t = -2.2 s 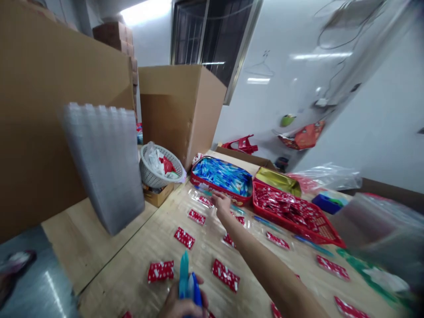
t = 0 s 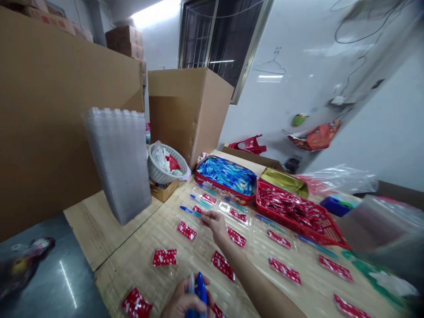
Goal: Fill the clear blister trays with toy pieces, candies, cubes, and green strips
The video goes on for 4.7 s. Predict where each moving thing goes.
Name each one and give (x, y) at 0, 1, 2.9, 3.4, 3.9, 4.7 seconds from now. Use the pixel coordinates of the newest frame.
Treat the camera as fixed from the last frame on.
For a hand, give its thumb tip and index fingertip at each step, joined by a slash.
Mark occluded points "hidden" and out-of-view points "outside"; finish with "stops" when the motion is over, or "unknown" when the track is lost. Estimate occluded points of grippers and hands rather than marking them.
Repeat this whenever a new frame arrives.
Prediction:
first bunch of blue toy pens: (197, 295) outside (200, 298) (185, 311) outside hidden
blue toy pen: hidden hidden hidden hidden (183, 270) (167, 244)
left hand: (202, 307)/(207, 284) (223, 279)/(215, 283) (195, 263)/(194, 260) unknown
right hand: (200, 215)/(203, 217) outside (241, 264)/(243, 262) outside (195, 300)/(200, 286) (187, 252)/(186, 251)

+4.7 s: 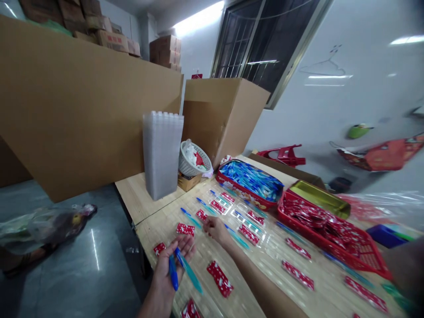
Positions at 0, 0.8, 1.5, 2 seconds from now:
blue toy pen: (189, 271) (176, 244) (172, 233) (172, 233)
blue toy pen: (173, 271) (147, 287) (182, 315) (219, 307)
left hand: (179, 242)/(180, 232) (150, 250)/(150, 242) (189, 266)/(193, 268) outside
right hand: (205, 229)/(205, 228) (181, 262)/(186, 259) (194, 296)/(182, 291) outside

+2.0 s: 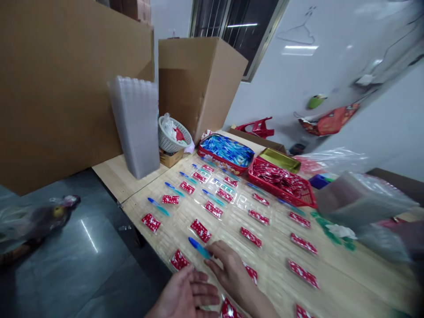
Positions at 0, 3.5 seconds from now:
left hand: (196, 261)/(208, 279) (249, 200)/(247, 196)

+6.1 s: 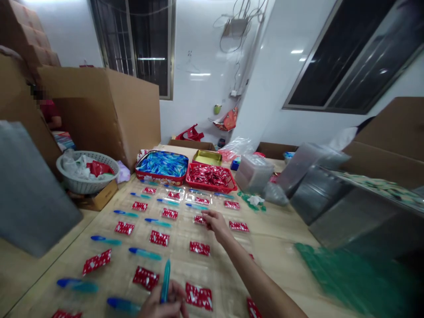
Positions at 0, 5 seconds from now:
left hand: (185, 302)/(185, 299) (137, 273)/(138, 256)
right hand: (201, 214)/(201, 214) outside

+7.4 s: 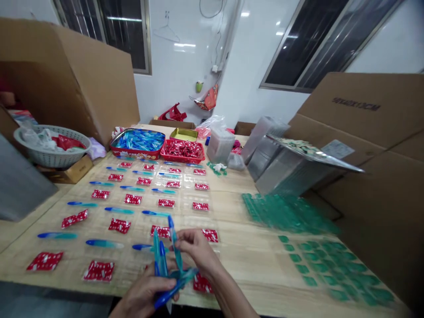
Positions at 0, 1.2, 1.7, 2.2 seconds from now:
third bunch of blue toy pens: (166, 274) hidden (140, 256) (141, 253)
blue toy pen: (174, 240) hidden (195, 254) (195, 254)
blue toy pen: hidden hidden (197, 229) (194, 214)

